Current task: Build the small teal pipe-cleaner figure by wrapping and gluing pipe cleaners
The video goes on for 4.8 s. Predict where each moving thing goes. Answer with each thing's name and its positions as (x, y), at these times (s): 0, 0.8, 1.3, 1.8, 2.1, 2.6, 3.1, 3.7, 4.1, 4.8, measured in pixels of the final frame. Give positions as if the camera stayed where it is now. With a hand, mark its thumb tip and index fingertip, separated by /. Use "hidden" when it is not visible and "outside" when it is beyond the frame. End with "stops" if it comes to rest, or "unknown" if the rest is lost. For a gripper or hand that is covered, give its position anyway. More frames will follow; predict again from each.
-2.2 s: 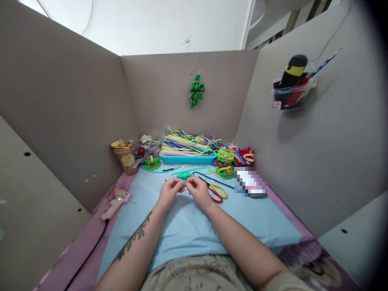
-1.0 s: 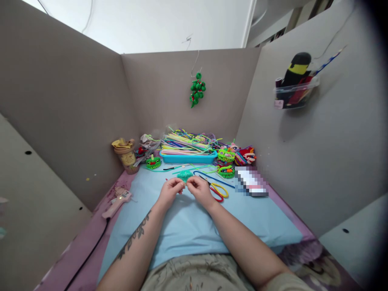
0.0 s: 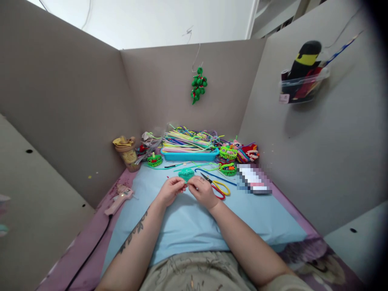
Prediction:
tiny pale pipe-cleaner piece: (187, 184) (187, 181) (186, 182) (186, 182) (186, 182) (185, 180) (187, 177) (185, 178) (181, 179) (181, 177)
left hand: (185, 183)/(184, 184) (184, 180)/(185, 184) (184, 181)/(184, 184) (184, 181)/(183, 184) (184, 181)/(183, 184) (185, 179)/(183, 182) (186, 179)/(185, 180) (186, 178)/(185, 181) (183, 180)/(180, 181) (180, 177)/(179, 180)
right hand: (190, 185)/(186, 187) (190, 181)/(188, 185) (190, 183)/(188, 186) (190, 184)/(187, 186) (190, 184)/(187, 186) (188, 181)/(188, 183) (189, 176)/(190, 179) (186, 178)/(187, 181) (194, 176)/(193, 172) (191, 183)/(187, 170)

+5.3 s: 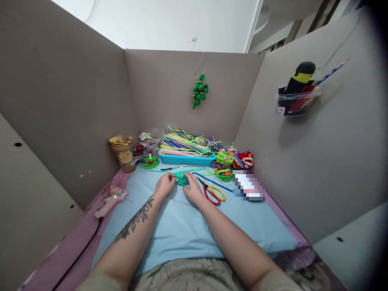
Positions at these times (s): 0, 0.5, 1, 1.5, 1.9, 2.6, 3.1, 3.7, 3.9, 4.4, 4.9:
left hand: (175, 179)/(174, 179) (176, 180)/(176, 178) (177, 180)/(178, 179) (176, 178)/(177, 179) (177, 178)/(177, 179) (175, 177)/(177, 179) (177, 182)/(176, 180) (168, 180)/(169, 176) (164, 178)/(166, 175) (167, 181)/(171, 179) (169, 175)/(169, 171)
right hand: (186, 187)/(183, 174) (186, 187)/(182, 174) (187, 188)/(181, 175) (187, 188)/(181, 174) (187, 188)/(181, 174) (187, 188)/(182, 174) (187, 189)/(181, 174) (195, 180)/(196, 167) (194, 170)/(192, 167) (181, 169)/(184, 167) (181, 165)/(183, 166)

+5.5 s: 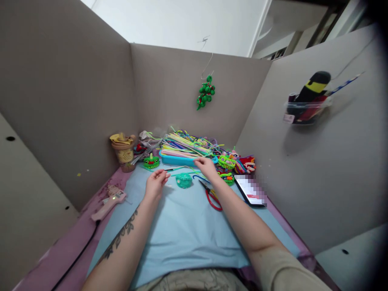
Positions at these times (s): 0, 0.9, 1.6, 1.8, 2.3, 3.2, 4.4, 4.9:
teal pipe cleaner: (189, 172) (188, 174) (185, 179) (185, 180) (188, 182) (190, 186) (185, 184) (213, 200)
left hand: (167, 172)/(164, 172) (155, 172)/(153, 171) (177, 178)/(175, 178) (178, 178)/(175, 178) (177, 179)/(175, 179) (183, 184)/(182, 184) (184, 185)/(181, 182) (185, 187)/(182, 181)
right hand: (195, 164)/(192, 164) (195, 170)/(190, 169) (196, 180)/(191, 177) (198, 183)/(192, 181) (203, 183)/(196, 180) (199, 188)/(192, 182) (188, 184)/(183, 182) (187, 186)/(183, 186)

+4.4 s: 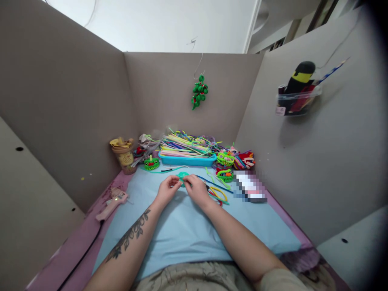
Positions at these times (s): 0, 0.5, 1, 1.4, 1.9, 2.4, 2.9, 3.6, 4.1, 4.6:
teal pipe cleaner: (183, 182) (212, 196) (213, 197) (214, 199) (214, 200) (215, 199) stops

